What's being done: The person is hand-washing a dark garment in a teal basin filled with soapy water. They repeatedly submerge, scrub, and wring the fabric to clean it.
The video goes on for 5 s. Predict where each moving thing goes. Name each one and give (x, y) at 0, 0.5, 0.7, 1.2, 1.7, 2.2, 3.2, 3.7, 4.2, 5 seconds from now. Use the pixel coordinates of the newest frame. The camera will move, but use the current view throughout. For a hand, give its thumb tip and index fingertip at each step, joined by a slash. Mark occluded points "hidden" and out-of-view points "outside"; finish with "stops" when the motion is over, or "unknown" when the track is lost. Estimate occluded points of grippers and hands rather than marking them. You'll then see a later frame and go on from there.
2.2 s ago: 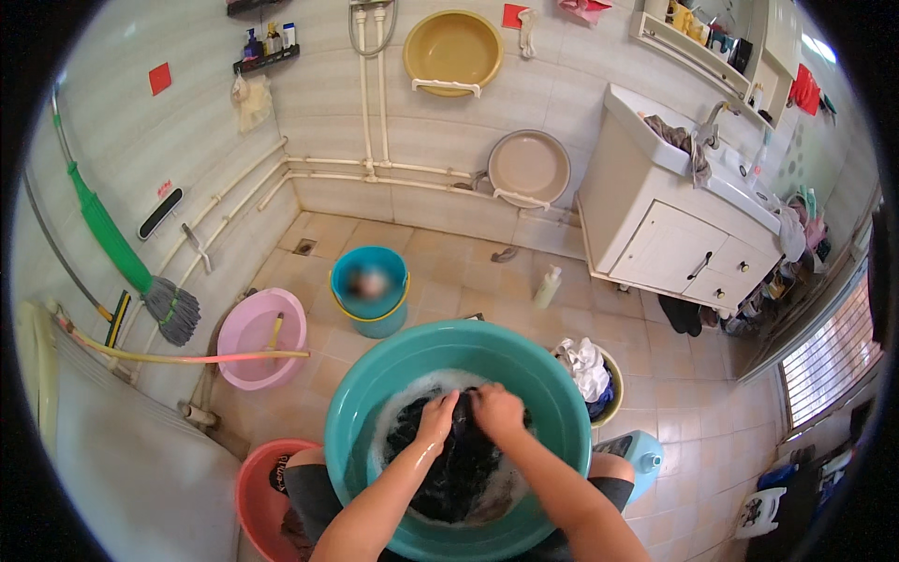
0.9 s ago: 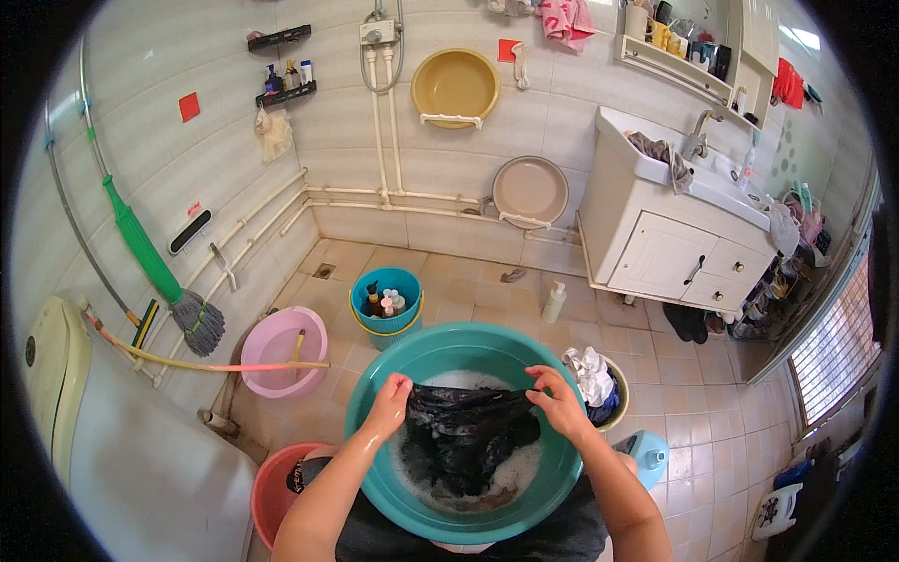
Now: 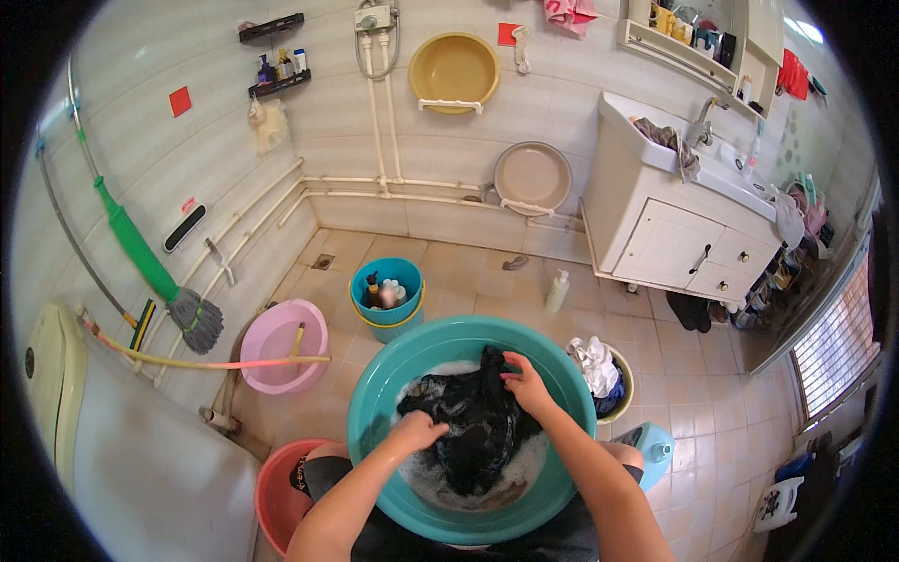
black garment: (471, 420) (464, 421) (454, 410) (440, 412) (475, 423) (472, 438) (467, 429) (472, 439) (473, 430) (475, 442)
left hand: (446, 430)/(429, 435) (426, 389)/(425, 399) (409, 361)/(417, 365) (352, 355)/(356, 357) (422, 373)/(409, 374) (457, 422)/(444, 404) (439, 386)/(438, 388) (429, 384)/(442, 392) (444, 381)/(442, 387) (430, 393)/(445, 401)
right hand: (507, 378)/(505, 355) (491, 392)/(511, 377) (484, 412)/(490, 381) (510, 404)/(501, 400) (512, 388)/(526, 384) (472, 421)/(470, 402) (469, 383)/(472, 387) (438, 409)/(442, 401) (476, 378)/(481, 390) (432, 405)/(443, 411)

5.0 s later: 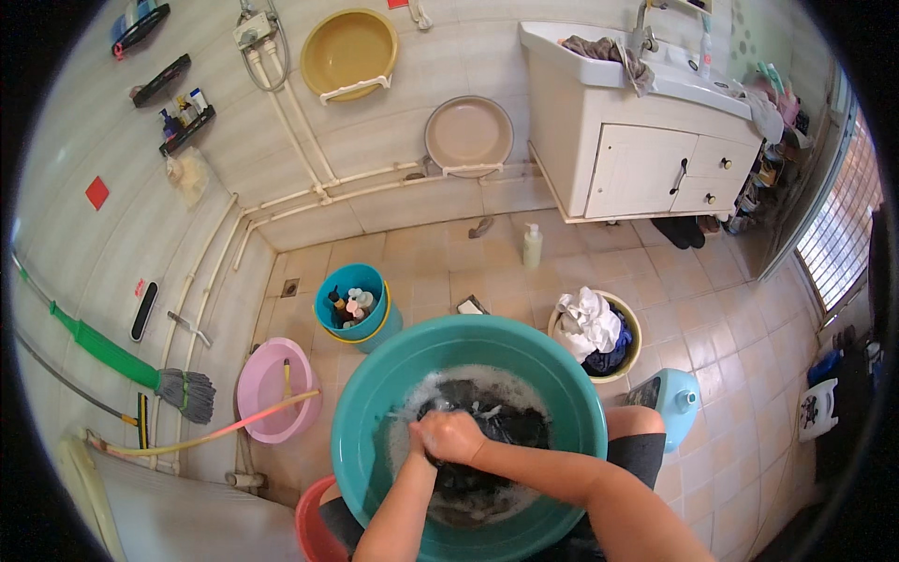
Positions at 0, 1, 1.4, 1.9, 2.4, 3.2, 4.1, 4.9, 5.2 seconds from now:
black garment: (479, 450) (482, 448) (468, 432) (479, 438) (465, 433) (476, 446) (477, 455) (475, 421) (465, 441)
left hand: (419, 408)/(436, 412) (432, 397)/(444, 397) (418, 402)/(405, 400) (425, 400)/(441, 398) (411, 397)/(403, 395) (428, 398)/(430, 399) (430, 393)/(433, 397) (421, 408)/(418, 412) (379, 400)/(381, 402)
right hand: (420, 428)/(434, 428) (421, 425)/(434, 425) (463, 407)/(472, 389) (410, 452)/(419, 445) (460, 403)/(474, 384) (450, 389)/(461, 392) (443, 395)/(456, 398) (509, 419)/(502, 385) (495, 436)/(481, 396)

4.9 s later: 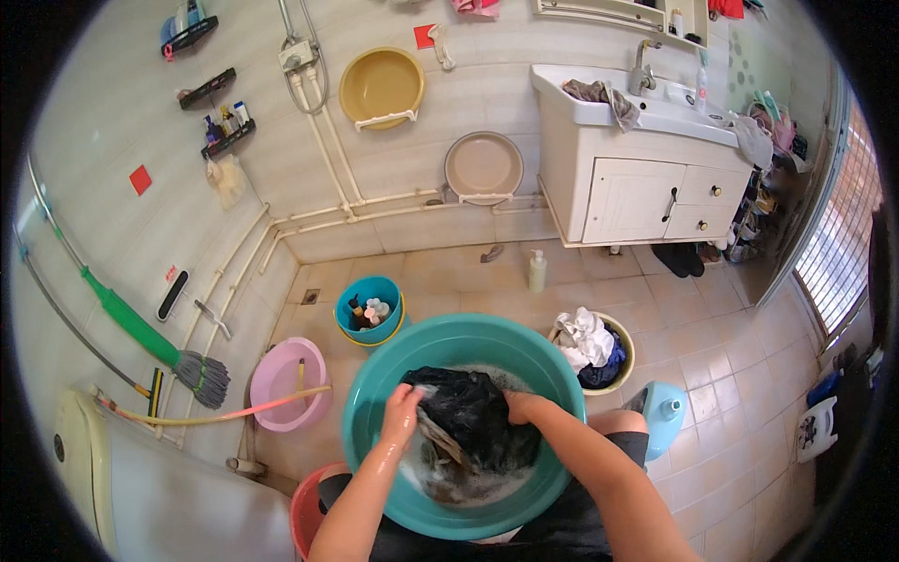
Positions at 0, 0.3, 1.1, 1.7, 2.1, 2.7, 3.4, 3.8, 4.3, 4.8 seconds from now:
black garment: (471, 414) (458, 421) (470, 424) (472, 415) (478, 423) (487, 415) (490, 430) (490, 446) (490, 438) (488, 452)
left hand: (423, 392)/(420, 396) (390, 361)/(391, 363) (403, 414)/(400, 404) (406, 409)/(397, 397) (409, 411)/(408, 399) (448, 385)/(425, 377) (428, 389)/(439, 393) (450, 384)/(463, 391) (436, 394)/(425, 411) (453, 392)/(462, 397)
right hand: (503, 419)/(498, 389) (487, 428)/(477, 393) (510, 395)/(516, 386) (520, 351)/(502, 347) (487, 389)/(474, 359) (474, 384)/(485, 359) (469, 391)/(479, 376) (434, 406)/(446, 407) (481, 399)/(491, 388) (441, 394)/(453, 401)

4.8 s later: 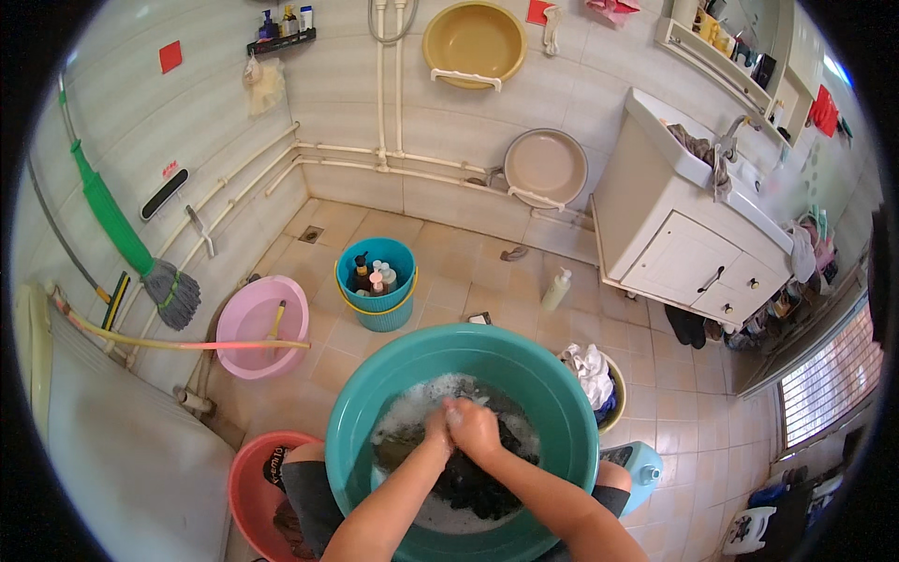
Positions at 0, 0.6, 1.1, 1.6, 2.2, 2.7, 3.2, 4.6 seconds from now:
left hand: (452, 398)/(458, 406) (436, 388)/(430, 393) (438, 407)/(452, 403) (442, 399)/(453, 403) (439, 394)/(444, 398) (459, 396)/(456, 401) (437, 395)/(443, 397) (458, 404)/(453, 404)
right hand: (448, 405)/(456, 414) (482, 402)/(491, 397) (420, 429)/(431, 427) (454, 402)/(459, 408) (444, 413)/(457, 401) (485, 393)/(490, 400) (441, 414)/(455, 400) (479, 390)/(483, 401)

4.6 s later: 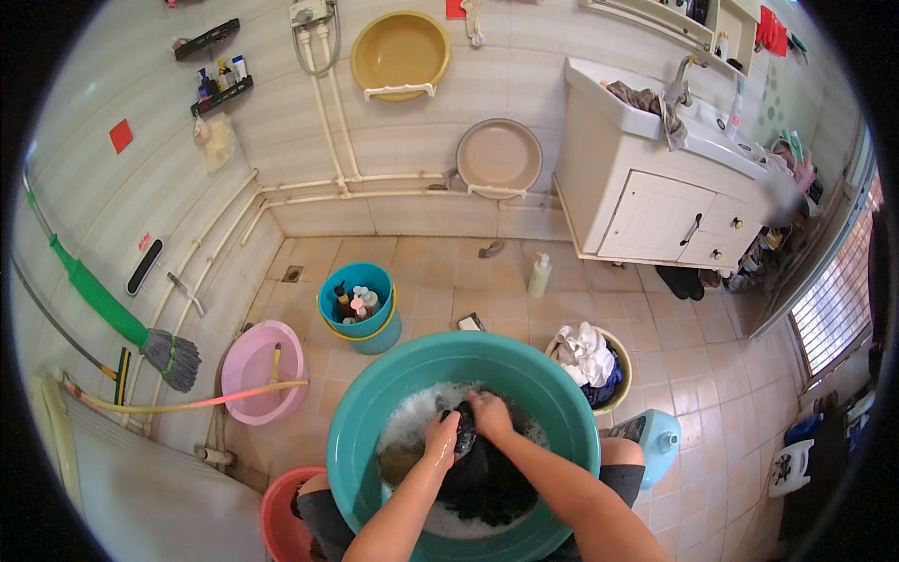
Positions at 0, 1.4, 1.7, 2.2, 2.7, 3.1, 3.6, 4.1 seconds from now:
black garment: (482, 468) (471, 448) (469, 455) (462, 453) (467, 444) (476, 456) (487, 473) (479, 460)
left hand: (449, 412)/(447, 413) (438, 448)/(435, 441) (415, 418)/(416, 412) (358, 394)/(361, 388) (396, 393)/(391, 383) (453, 437)/(432, 408) (441, 446)/(437, 439) (438, 416)/(408, 417)
right hand: (467, 394)/(476, 403) (474, 394)/(483, 376) (480, 448)/(482, 417) (524, 393)/(512, 392) (500, 382)/(500, 373) (457, 434)/(457, 399) (478, 439)/(473, 413) (479, 420)/(480, 394)

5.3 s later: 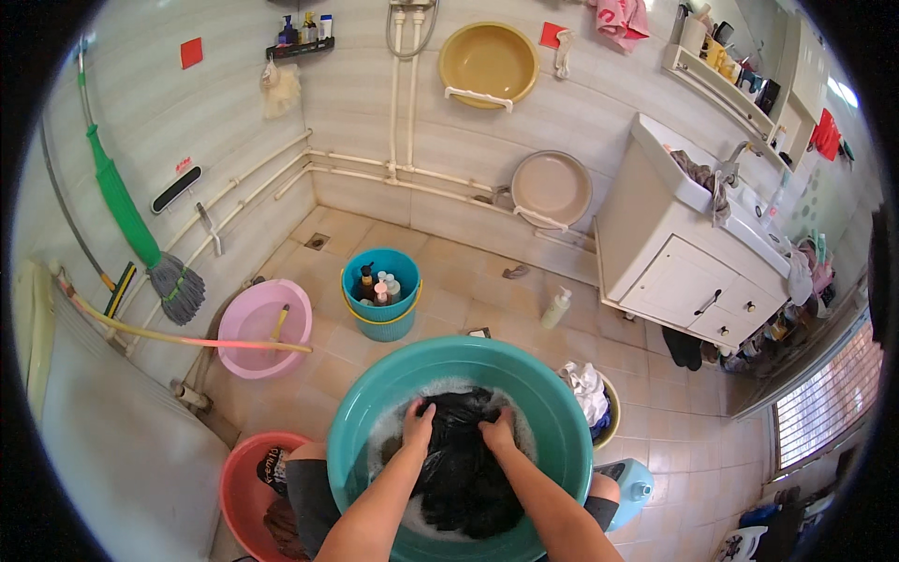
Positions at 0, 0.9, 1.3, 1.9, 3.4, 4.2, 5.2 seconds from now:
black garment: (464, 462) (464, 465) (465, 476) (459, 466) (458, 486) (451, 474) (457, 481)
left hand: (434, 404)/(421, 401) (431, 403)/(419, 398) (436, 395)/(445, 398) (426, 396)/(420, 395) (440, 403)/(451, 407) (427, 401)/(429, 403) (418, 399)/(435, 409)
right hand: (473, 420)/(490, 404) (472, 427)/(484, 413) (415, 443)/(425, 435) (470, 417)/(485, 408) (452, 402)/(457, 416) (459, 410)/(470, 409) (414, 431)/(426, 422)

